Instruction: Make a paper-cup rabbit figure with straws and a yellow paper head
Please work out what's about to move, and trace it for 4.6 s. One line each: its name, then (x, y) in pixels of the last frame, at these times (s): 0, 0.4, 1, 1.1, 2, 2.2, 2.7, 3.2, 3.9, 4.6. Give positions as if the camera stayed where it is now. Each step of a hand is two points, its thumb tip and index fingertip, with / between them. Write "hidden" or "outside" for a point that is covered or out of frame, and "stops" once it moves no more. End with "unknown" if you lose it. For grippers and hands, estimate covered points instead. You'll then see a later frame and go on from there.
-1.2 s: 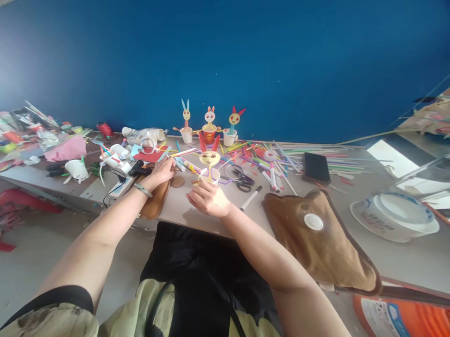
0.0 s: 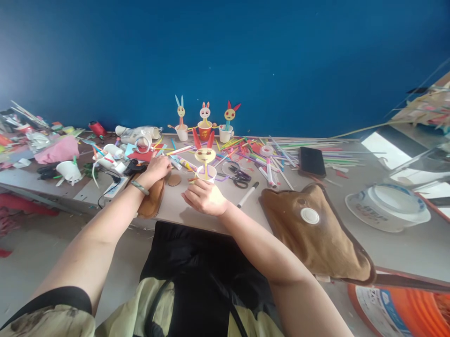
small round yellow paper cutout: hidden hidden (175, 183) (176, 184) (184, 188) (183, 188) hidden hidden hidden hidden
left hand: (169, 167)/(170, 172) (173, 167)/(171, 170) (173, 182)/(170, 186) (173, 187)/(172, 191) (182, 186)/(181, 188) (180, 187)/(180, 187) (176, 166)/(181, 164) (175, 163)/(177, 159) (176, 163)/(175, 165) (177, 171)/(176, 177)
right hand: (184, 194)/(190, 197) (184, 195)/(189, 198) (182, 196)/(187, 196) (182, 195)/(183, 191) (185, 189)/(186, 182) (185, 190)/(186, 191) (184, 197)/(187, 199) stops

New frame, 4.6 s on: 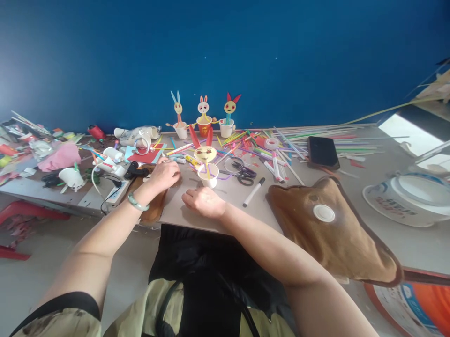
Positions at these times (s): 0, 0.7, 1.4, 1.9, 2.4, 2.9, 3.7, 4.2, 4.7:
small round yellow paper cutout: hidden hidden (178, 192) (180, 189) (180, 188) (177, 188) (224, 220) (217, 224) (172, 184)
left hand: (178, 172)/(177, 178) (175, 195)/(180, 196) (172, 183)/(172, 190) (174, 181)/(177, 185) (174, 184)/(179, 182) (165, 191)/(171, 181) (223, 219)/(221, 224) (215, 222)/(214, 225) (172, 182)/(170, 185)
right hand: (186, 200)/(189, 201) (186, 202)/(185, 198) (185, 206)/(182, 196) (183, 205)/(184, 196) (182, 200)/(182, 191) (184, 202)/(182, 195) (224, 218)/(228, 222) (217, 221)/(222, 227) (195, 213)/(200, 216)

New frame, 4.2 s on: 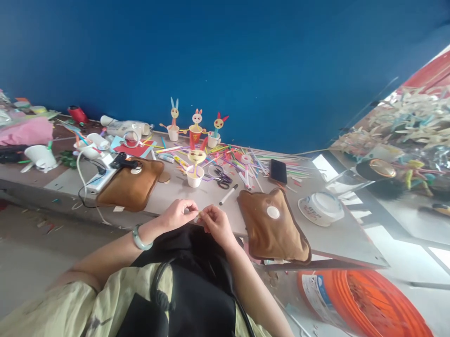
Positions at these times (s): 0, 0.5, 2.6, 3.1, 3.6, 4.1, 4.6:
small round yellow paper cutout: (199, 214) (163, 176) (172, 163) stops
left hand: (197, 212)/(196, 216) (164, 175)/(161, 178) (169, 160)/(169, 163) stops
right hand: (200, 211)/(203, 216) (181, 204)/(184, 207) (208, 168)/(207, 164) (199, 155)/(201, 153) (194, 168)/(193, 153) (212, 161)/(210, 151) (208, 184)/(218, 151)

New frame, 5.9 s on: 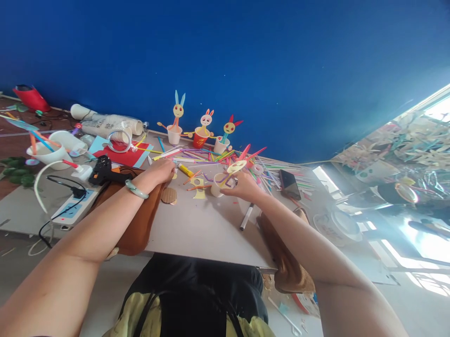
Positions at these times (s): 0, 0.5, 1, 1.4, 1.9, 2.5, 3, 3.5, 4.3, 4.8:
paper-cup rabbit with yellow head, red ears and purple straw arms: (225, 178) (218, 166) (220, 164) (220, 164) (220, 162) (222, 160) stops
left hand: (172, 171)/(171, 175) (172, 173)/(171, 174) (172, 172)/(171, 174) (171, 171)/(171, 174) (174, 168)/(173, 171) (210, 180)/(208, 183) (214, 179)/(213, 182) stops
right hand: (220, 189)/(224, 179) (213, 177)/(219, 170) (215, 174)/(221, 166) (215, 175)/(222, 162) (223, 164)/(225, 156) (221, 161)/(220, 161) (221, 160)/(221, 163) (222, 161)/(225, 158) (227, 150)/(230, 154) (228, 150)/(231, 153)

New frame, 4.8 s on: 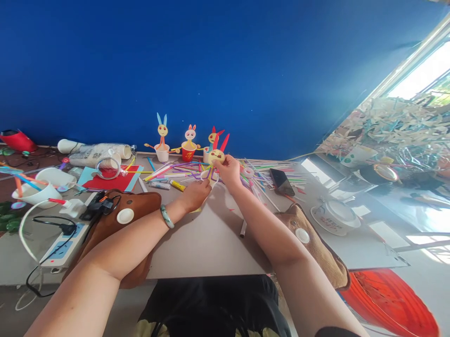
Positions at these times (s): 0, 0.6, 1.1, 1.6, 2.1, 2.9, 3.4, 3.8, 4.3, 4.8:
right hand: (214, 161)/(218, 162) (213, 164)/(217, 159) (212, 165)/(218, 157) (210, 162)/(220, 156) (211, 163)/(218, 158) (229, 174)/(227, 171) (219, 174)/(224, 165) (210, 169)/(212, 171) stops

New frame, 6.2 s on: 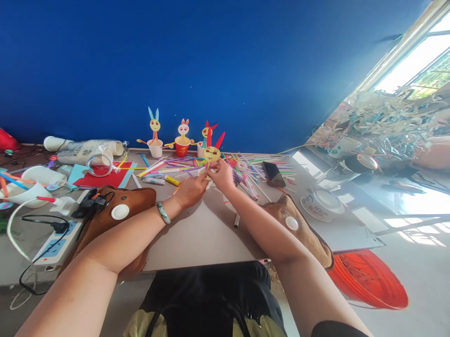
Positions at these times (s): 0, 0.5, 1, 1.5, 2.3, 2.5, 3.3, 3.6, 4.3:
small round yellow paper cutout: hidden (197, 169) (194, 152) (132, 169) (187, 230) (188, 231) (169, 218) (190, 210) (187, 201)
white and blue glue tube: (154, 181) (154, 181) (154, 181) (154, 181) (154, 181) (154, 181) (180, 202) (194, 243) (223, 242)
left hand: (204, 185)/(205, 186) (200, 173)/(198, 175) (194, 151)/(189, 156) (134, 171)/(129, 177) (187, 231)/(184, 233) (187, 232)/(184, 234) (169, 219)/(170, 219) (192, 212)/(187, 218) (189, 204)/(181, 206)
right hand: (207, 170)/(210, 163) (227, 171)/(227, 164) (223, 214)/(220, 214) (205, 244)/(201, 245) (188, 200)/(184, 200) (170, 191)/(167, 189) (185, 209)/(186, 210) (196, 246)/(196, 246) (223, 247)/(221, 245)

